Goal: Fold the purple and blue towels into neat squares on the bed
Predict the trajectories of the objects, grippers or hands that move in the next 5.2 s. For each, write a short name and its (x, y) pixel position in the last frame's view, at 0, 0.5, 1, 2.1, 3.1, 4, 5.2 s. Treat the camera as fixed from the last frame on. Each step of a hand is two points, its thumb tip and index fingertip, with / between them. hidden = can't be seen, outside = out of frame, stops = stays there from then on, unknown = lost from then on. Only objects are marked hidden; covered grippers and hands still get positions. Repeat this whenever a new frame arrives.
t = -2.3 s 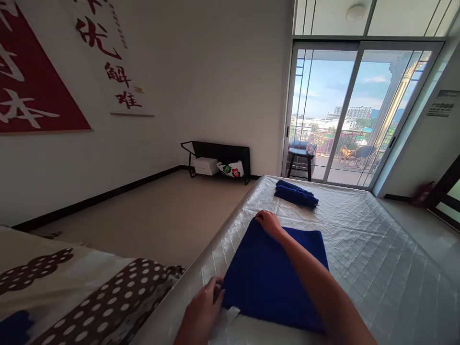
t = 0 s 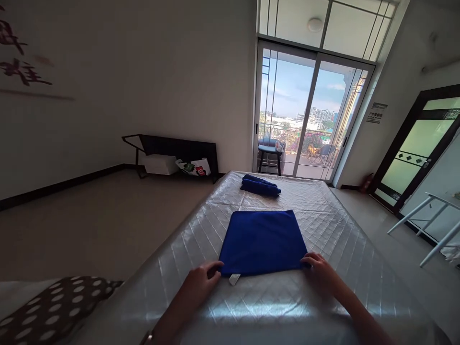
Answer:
folded blue towel: (263, 241) (266, 237) (266, 238) (275, 226) (270, 246) stops
left hand: (219, 272)/(226, 265) (226, 257)/(226, 258) (220, 219)/(222, 215) (237, 230)/(234, 234) (258, 258)/(260, 256) (250, 263)/(239, 246) (247, 238)/(238, 227)
right hand: (305, 265)/(297, 262) (306, 268)/(299, 264) (327, 243)/(317, 237) (316, 242)/(307, 241) (304, 253)/(300, 248) (294, 239)/(297, 229) (293, 228)/(295, 219)

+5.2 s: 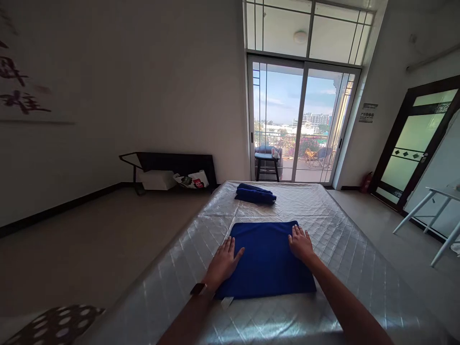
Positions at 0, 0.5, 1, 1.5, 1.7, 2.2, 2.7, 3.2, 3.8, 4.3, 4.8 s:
left hand: (242, 249)/(232, 238) (239, 245)/(228, 237) (282, 229)/(279, 223) (246, 230)/(238, 223) (246, 230)/(238, 223) (246, 230)/(237, 223) (249, 226)/(238, 222) (278, 233)/(274, 225) (250, 231)/(241, 223) stops

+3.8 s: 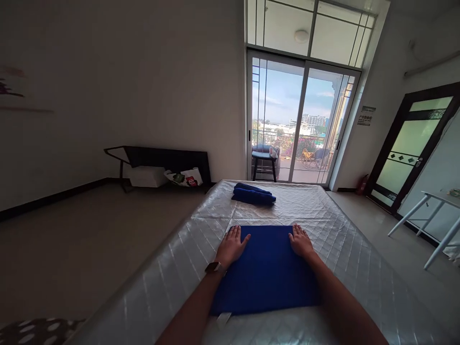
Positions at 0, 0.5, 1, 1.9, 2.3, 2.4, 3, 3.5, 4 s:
left hand: (248, 235)/(238, 226) (248, 235)/(238, 226) (250, 235)/(241, 224) (246, 252)/(238, 238) (249, 249)/(239, 237) (248, 248)/(238, 236) (294, 262)/(291, 248) (241, 268)/(232, 251) (243, 265)/(232, 251)
right hand: (289, 233)/(293, 224) (289, 239)/(292, 230) (287, 240)/(291, 230) (289, 239)/(293, 229) (291, 255)/(295, 243) (291, 256)/(295, 243) (293, 258)/(294, 243) (292, 257)/(296, 243) (295, 279)/(300, 260)

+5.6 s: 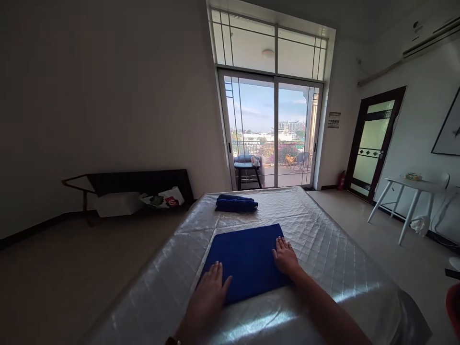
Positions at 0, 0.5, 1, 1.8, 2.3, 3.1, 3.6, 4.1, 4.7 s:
left hand: (228, 282)/(226, 269) (258, 253)/(252, 244) (226, 258)/(215, 251) (271, 248)/(269, 237) (230, 238)/(223, 234) (224, 239)/(217, 234) (210, 301)/(212, 300) (203, 310)/(211, 299) (198, 297)/(207, 292)
right hand: (272, 250)/(276, 239) (273, 249)/(275, 239) (271, 240)/(275, 231) (269, 233)/(271, 224) (269, 231)/(272, 224) (291, 271)/(286, 276) (296, 282)/(288, 285) (293, 270)/(287, 273) (297, 262)/(291, 259)

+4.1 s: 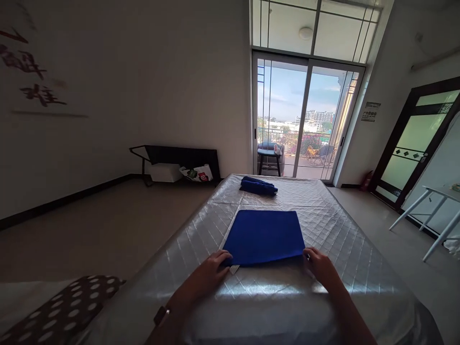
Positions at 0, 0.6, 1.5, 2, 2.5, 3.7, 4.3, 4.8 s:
folded blue towel: (264, 237) (269, 234) (305, 269) (306, 191) (301, 188) stops
long blue towel: (258, 189) (258, 189) (258, 189) (258, 189) (258, 189) (261, 188) (266, 198) (281, 219)
left hand: (228, 266)/(234, 259) (225, 255)/(231, 254) (226, 232)/(233, 233) (277, 165)/(280, 162) (281, 196)/(283, 198) (253, 180)/(260, 177) (276, 186)/(282, 180) (258, 185)/(262, 188)
right hand: (306, 254)/(300, 256) (312, 248)/(305, 245) (394, 250)/(382, 237) (340, 174)/(335, 174) (326, 200)/(322, 200) (273, 196)/(273, 187) (278, 188)/(278, 182) (304, 208)/(295, 199)

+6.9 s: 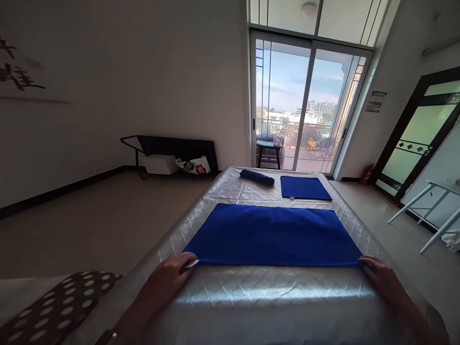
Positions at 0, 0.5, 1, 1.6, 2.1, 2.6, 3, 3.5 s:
long blue towel: (273, 235) (270, 245) stops
left hand: (193, 263)/(197, 261) (221, 235)/(227, 231) (230, 219)/(229, 210) stops
right hand: (363, 263)/(355, 261) (319, 235)/(313, 231) (258, 222)/(259, 213) (332, 219)/(335, 213) (259, 223)/(262, 214) (332, 216)/(338, 212) (313, 213)/(313, 206) (280, 221)/(283, 213)

